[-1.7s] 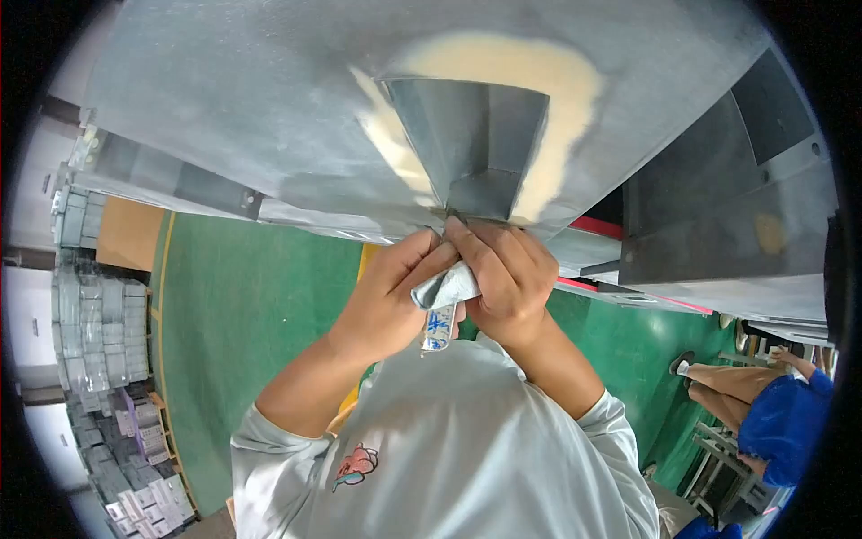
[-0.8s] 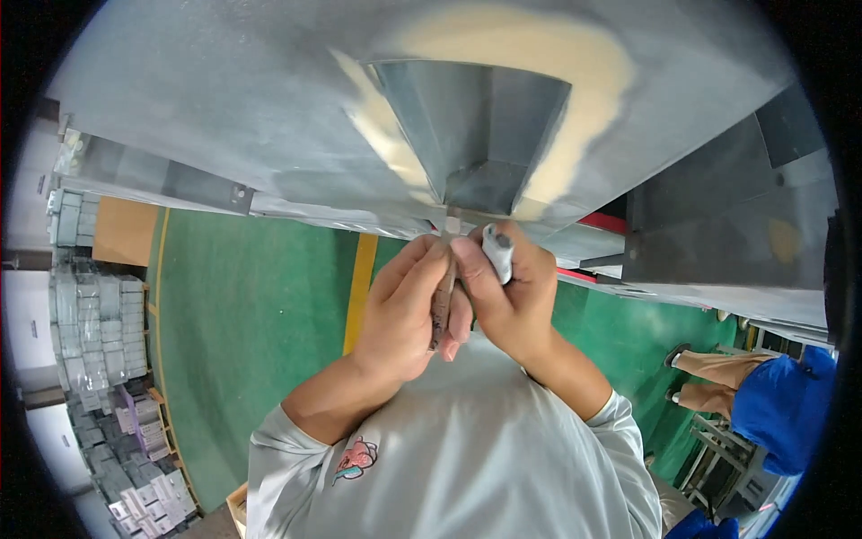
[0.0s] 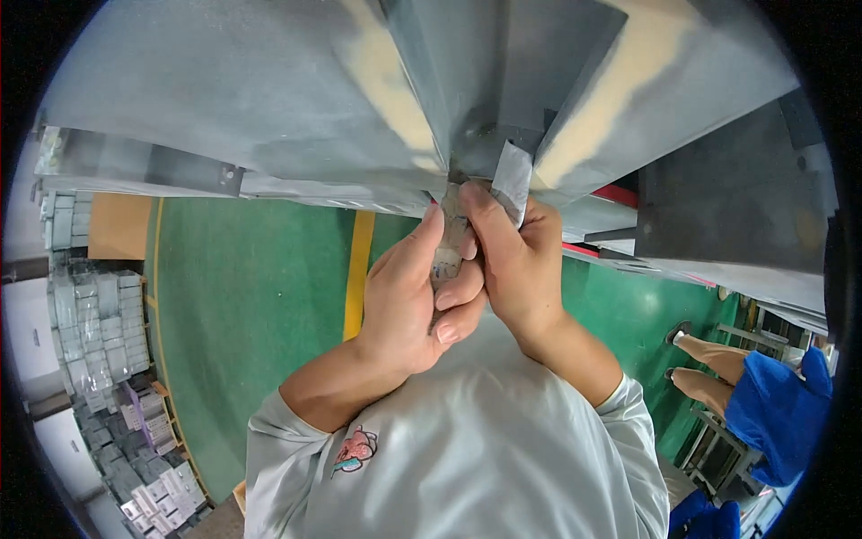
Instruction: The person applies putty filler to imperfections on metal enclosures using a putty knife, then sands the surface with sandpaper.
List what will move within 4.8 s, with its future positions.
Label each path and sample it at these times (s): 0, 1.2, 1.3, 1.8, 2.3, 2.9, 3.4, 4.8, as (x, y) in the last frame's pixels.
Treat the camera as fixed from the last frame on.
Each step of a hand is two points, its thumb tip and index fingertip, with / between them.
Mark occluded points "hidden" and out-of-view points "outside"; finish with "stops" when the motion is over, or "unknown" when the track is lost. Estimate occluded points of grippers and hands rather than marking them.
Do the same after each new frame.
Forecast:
putty knife with taped handle: (448, 245) (432, 252) (432, 206) (449, 281) (448, 286) (448, 290) (442, 295) (442, 296)
folded gray sandpaper: (510, 186) (502, 209) (491, 210) (475, 230) (472, 228) (469, 223) (464, 222) (466, 235)
left hand: (421, 205)/(470, 250) (432, 215)/(433, 243) (434, 208)/(421, 249) (442, 200)/(418, 233) (437, 198)/(415, 227) (440, 196)/(416, 225) (435, 202)/(413, 220) (430, 215)/(406, 241)
right hand: (472, 188)/(466, 235) (470, 204)/(444, 225) (453, 205)/(427, 222) (451, 231)/(426, 282) (443, 231)/(425, 279) (433, 236)/(426, 276) (430, 242)/(425, 279) (431, 248)/(418, 295)

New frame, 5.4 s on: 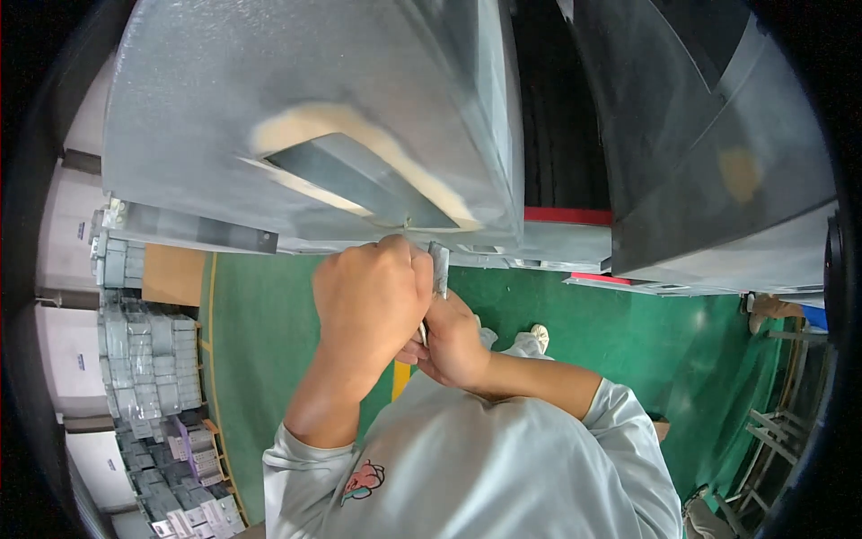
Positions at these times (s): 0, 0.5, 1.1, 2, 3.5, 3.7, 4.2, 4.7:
putty knife with taped handle: (422, 323) (423, 326) (422, 320) (406, 318) (420, 321) (421, 307) (421, 297) (412, 291)
folded gray sandpaper: (439, 269) (439, 268) (438, 264) (435, 280) (442, 266) (444, 261) (451, 278) (486, 327)
left hand: (405, 250)/(390, 271) (409, 250)/(393, 271) (406, 247)/(389, 264) (401, 248)/(388, 272) (409, 239)/(392, 258) (412, 224)/(398, 258) (413, 268)/(424, 285) (399, 252)/(414, 267)
right hand: (409, 284)/(405, 321) (408, 289)/(407, 321) (406, 285)/(404, 316) (408, 287)/(394, 322) (415, 280)/(407, 310) (423, 267)/(409, 307) (426, 285)/(410, 328) (446, 329)/(450, 330)

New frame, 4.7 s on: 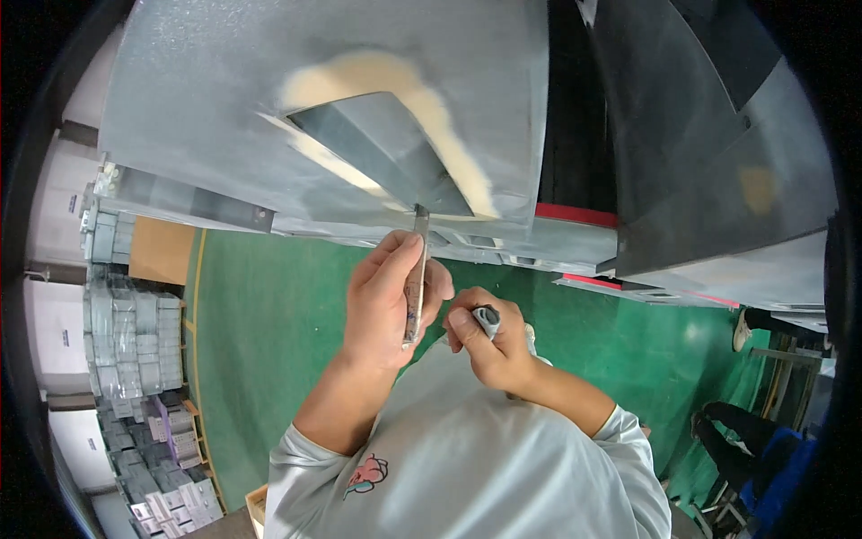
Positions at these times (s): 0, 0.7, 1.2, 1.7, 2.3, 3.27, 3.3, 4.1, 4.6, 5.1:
putty knife with taped handle: (416, 279) (417, 277) (416, 279) (416, 278) (424, 278) (419, 285) (422, 282) (436, 279) (436, 273) (431, 336)
folded gray sandpaper: (486, 321) (568, 319) (566, 315) (561, 316) (572, 314) (570, 318) (570, 317) (575, 316) (582, 317) (523, 314)
left hand: (406, 237)/(420, 254) (408, 230)/(421, 257) (405, 241)/(416, 264) (409, 238)/(422, 253) (406, 242)/(421, 260) (400, 239)/(421, 259) (399, 239)/(421, 260) (417, 243)/(431, 258) (426, 242)/(432, 263) (434, 338)/(427, 350)
right hand: (446, 320)/(449, 321) (545, 317)/(543, 327) (544, 312)/(540, 323) (538, 312)/(535, 322) (550, 308)/(545, 318) (547, 312)/(542, 322) (547, 312)/(541, 322) (552, 308)/(548, 319) (559, 310)/(554, 322) (523, 317)/(510, 318)

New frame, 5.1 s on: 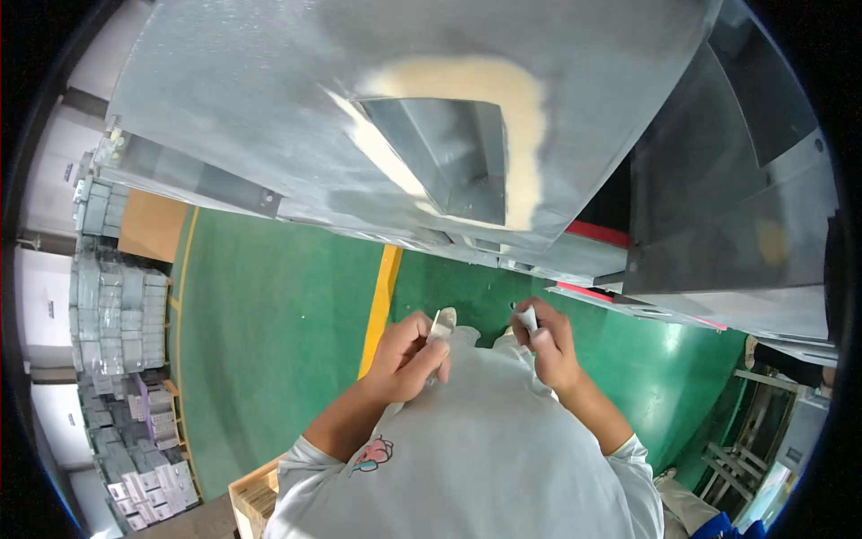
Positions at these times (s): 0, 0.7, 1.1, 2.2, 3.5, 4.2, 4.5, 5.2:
putty knife with taped handle: (439, 337) (381, 312) (338, 293) (393, 278) (432, 309) (427, 312) (421, 308) (407, 284)
folded gray sandpaper: (528, 321) (468, 239) (496, 268) (431, 294) (456, 327) (448, 328) (443, 325) (495, 276)
left hand: (443, 339)/(434, 350) (384, 314)/(370, 320) (342, 292)/(333, 299) (411, 294)/(409, 293) (456, 338)/(446, 316) (448, 339)/(444, 316) (443, 334)/(440, 314) (433, 296)/(433, 292)
right hand: (529, 324)/(515, 323) (465, 228)/(474, 191) (490, 265)/(517, 228) (429, 314)/(454, 293) outside outside unknown

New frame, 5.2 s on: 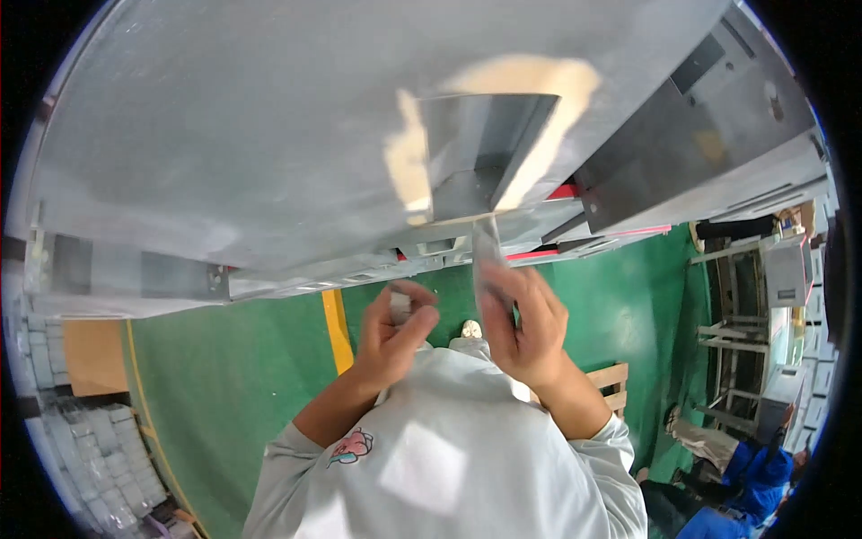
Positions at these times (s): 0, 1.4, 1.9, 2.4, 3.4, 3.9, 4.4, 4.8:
putty knife with taped handle: (400, 309) (377, 333) (376, 341) (365, 338) (380, 316) (418, 239) (386, 177) (433, 308)
folded gray sandpaper: (490, 263) (475, 321) (461, 227) (436, 250) (455, 274) (558, 309) (496, 184) (511, 177)
left hand: (431, 309)/(428, 306) (403, 319)/(406, 330) (403, 329)/(400, 342) (392, 327)/(392, 340) (371, 308)/(406, 301) (403, 255)/(428, 208) (380, 202)/(369, 235) (421, 199)/(409, 257)
right hand: (485, 292)/(491, 264) (491, 327)/(472, 298) (460, 264)/(471, 212) (442, 264)/(433, 210) (460, 299)/(469, 254) (506, 317)/(539, 289) (433, 153)/(405, 211) (427, 149)/(416, 211)

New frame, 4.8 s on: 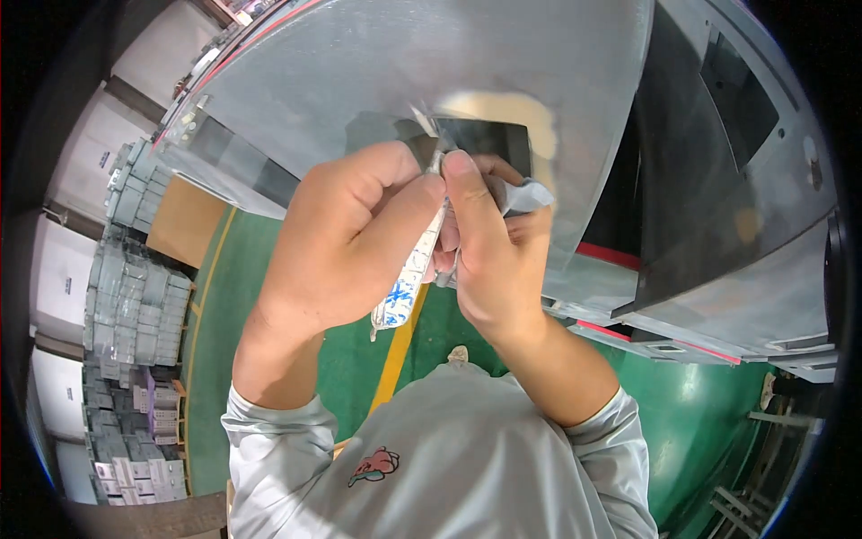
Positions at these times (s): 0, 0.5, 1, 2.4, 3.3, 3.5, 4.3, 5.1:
putty knife with taped handle: (414, 263) (405, 245) (411, 255) (388, 253) (400, 235) (395, 228) (390, 221) (407, 237)
folded gray sandpaper: (519, 198) (513, 170) (513, 179) (461, 220) (420, 257) (421, 260) (414, 259) (523, 167)
left hand: (433, 186)/(415, 223) (430, 165)/(407, 208) (436, 166)/(415, 206) (439, 165)/(409, 199) (447, 141)/(420, 191) (458, 138)/(427, 179) (433, 143)/(423, 184) (434, 145)/(439, 182)
right hand: (453, 156)/(438, 198) (447, 138)/(438, 190) (456, 136)/(444, 191) (460, 138)/(446, 216) (462, 134)/(451, 200) (456, 126)/(446, 193) (460, 125)/(451, 183) (467, 128)/(463, 193)

